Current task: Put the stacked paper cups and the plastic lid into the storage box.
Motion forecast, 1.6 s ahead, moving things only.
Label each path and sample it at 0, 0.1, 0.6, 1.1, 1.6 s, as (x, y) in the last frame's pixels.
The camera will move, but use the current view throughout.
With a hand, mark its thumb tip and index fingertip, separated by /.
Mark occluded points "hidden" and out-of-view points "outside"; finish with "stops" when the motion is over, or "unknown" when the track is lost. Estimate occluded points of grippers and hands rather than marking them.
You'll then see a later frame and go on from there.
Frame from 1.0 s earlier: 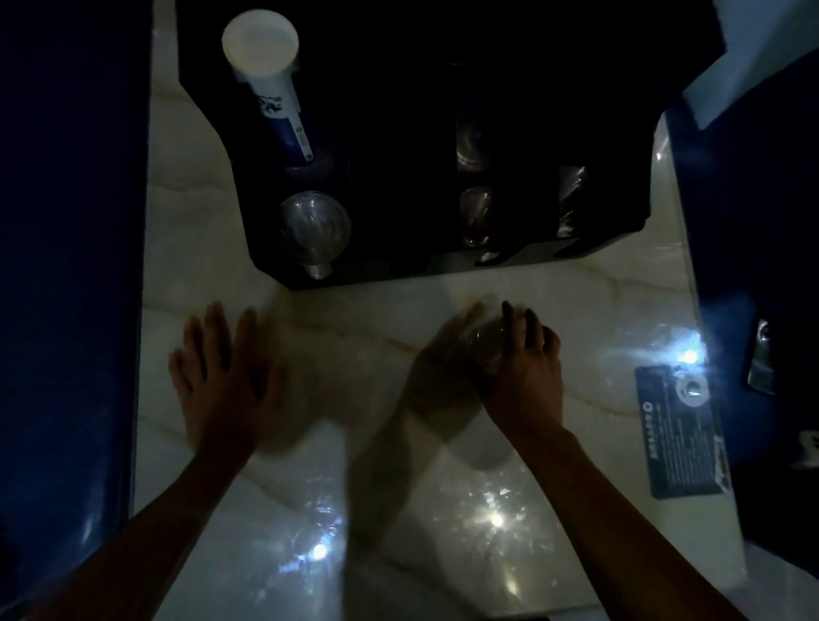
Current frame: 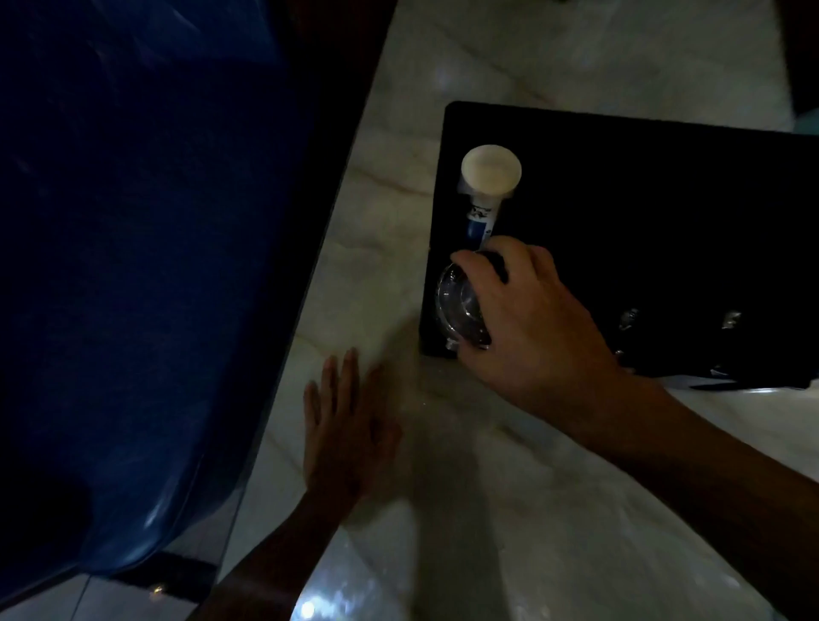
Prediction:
clear plastic lid: (471, 298) (462, 295) (458, 306) (453, 317) (455, 309)
right hand: (459, 342)/(463, 252) (450, 333)/(455, 245) (448, 336)/(443, 270) (448, 342)/(446, 287) (446, 340)/(451, 290)

